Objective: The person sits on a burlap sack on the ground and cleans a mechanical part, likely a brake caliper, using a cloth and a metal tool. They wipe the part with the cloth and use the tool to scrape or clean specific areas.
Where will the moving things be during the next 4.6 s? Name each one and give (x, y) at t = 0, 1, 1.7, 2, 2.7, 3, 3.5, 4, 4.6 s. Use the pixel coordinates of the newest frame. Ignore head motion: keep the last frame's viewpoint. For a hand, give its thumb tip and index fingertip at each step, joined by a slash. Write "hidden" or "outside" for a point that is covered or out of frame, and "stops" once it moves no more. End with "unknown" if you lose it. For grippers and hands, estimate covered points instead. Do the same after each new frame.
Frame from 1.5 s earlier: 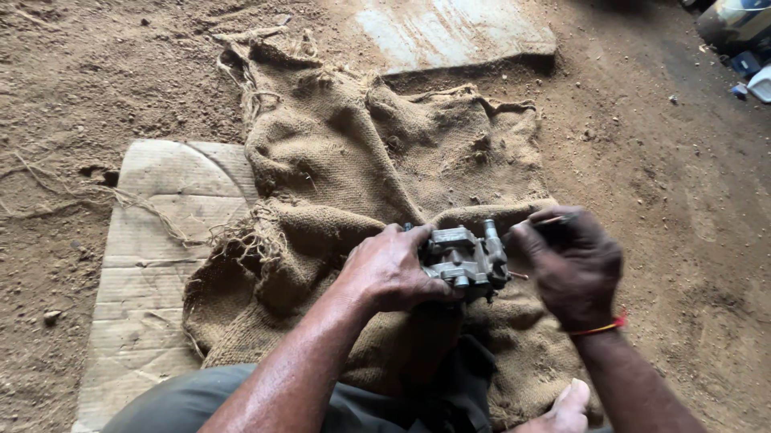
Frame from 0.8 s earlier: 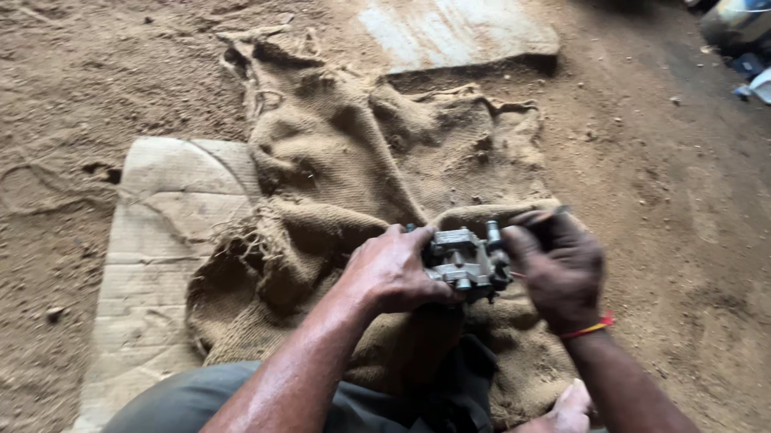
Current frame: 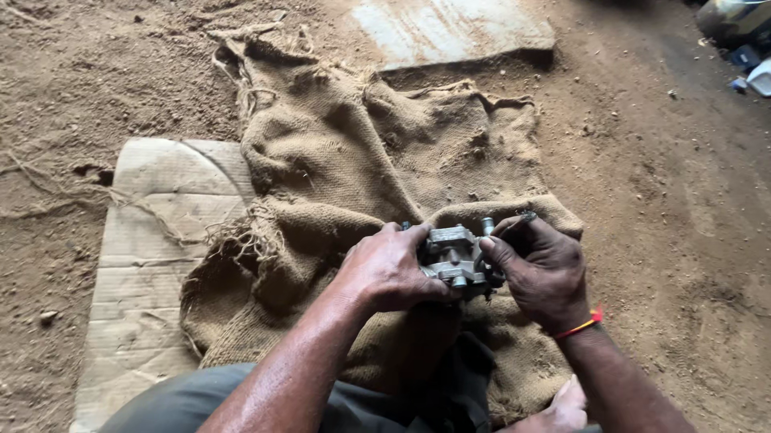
thin dark-handled scraping tool: (508, 229) (537, 228) (515, 234) (519, 234) (507, 241) (506, 244) (510, 237) (498, 233) (493, 247)
left hand: (448, 303)/(429, 230) (446, 295)/(429, 222) (455, 296)/(431, 225) (459, 298)/(429, 227) (454, 298)/(426, 232) (453, 298)/(426, 231) (457, 290)/(431, 233) (462, 294)/(433, 222) (457, 286)/(433, 233)
right hand: (488, 243)/(491, 238) (522, 235)/(521, 229) (499, 230)/(499, 229) (493, 236)/(500, 237) (486, 236)/(495, 245) (487, 236)/(496, 243) (492, 240)/(494, 232) (484, 246)/(481, 240) (483, 246)/(481, 239)

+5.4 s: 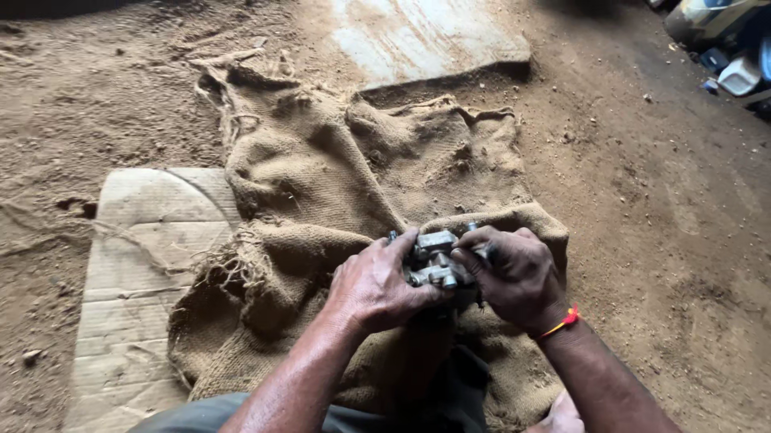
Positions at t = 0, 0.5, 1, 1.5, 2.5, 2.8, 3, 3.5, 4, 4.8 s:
grey metal mechanical part: (443, 262) (452, 263) (452, 257) (445, 264) (448, 264) (450, 262) (445, 263) (448, 262) (453, 263) (459, 268)
thin dark-handled scraping tool: (475, 251) (503, 233) (517, 239) (483, 244) (509, 237) (500, 243) (494, 244) (504, 264) (558, 238) (548, 235)
left hand: (444, 296)/(415, 235) (449, 300)/(419, 231) (447, 295)/(417, 229) (444, 297)/(414, 232) (440, 299)/(417, 234) (447, 298)/(414, 231) (442, 298)/(420, 230) (444, 301)/(418, 234) (440, 301)/(420, 221) (430, 313)/(418, 228)
right hand: (464, 258)/(465, 248) (487, 239)/(485, 231) (495, 241)/(492, 237) (472, 255)/(473, 252) (490, 240)/(495, 240) (478, 252)/(481, 248) (481, 241)/(488, 238) (496, 238)/(485, 226) (565, 217)/(544, 208) (532, 252)/(525, 244)

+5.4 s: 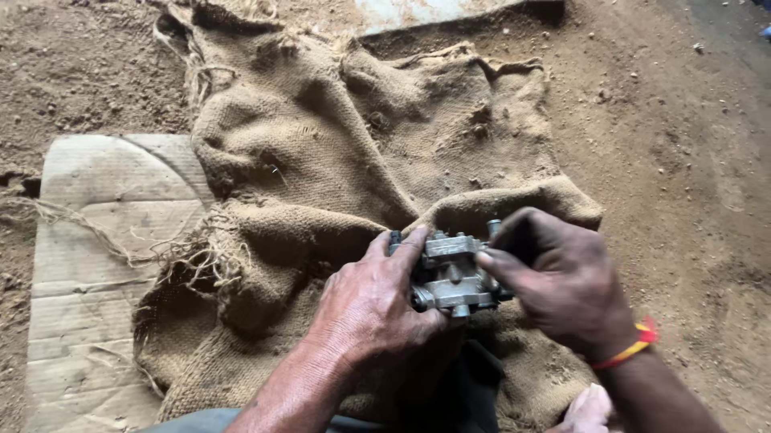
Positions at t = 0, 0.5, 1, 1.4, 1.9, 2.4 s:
grey metal mechanical part: (458, 274) (454, 272) (452, 271) (449, 257) (447, 254) (450, 261)
thin dark-handled scraping tool: (506, 241) (515, 246) (549, 232) (520, 229) (513, 244) (507, 240)
left hand: (438, 320)/(422, 222) (440, 318)/(415, 228) (433, 314)/(414, 224) (446, 303)/(411, 219) (454, 290)/(407, 213) (451, 301)/(417, 218)
right hand: (487, 257)/(493, 258) (496, 260)/(502, 255) (517, 236)/(517, 232) (486, 234)/(492, 228) (489, 246)/(491, 236) (483, 248)/(485, 240)

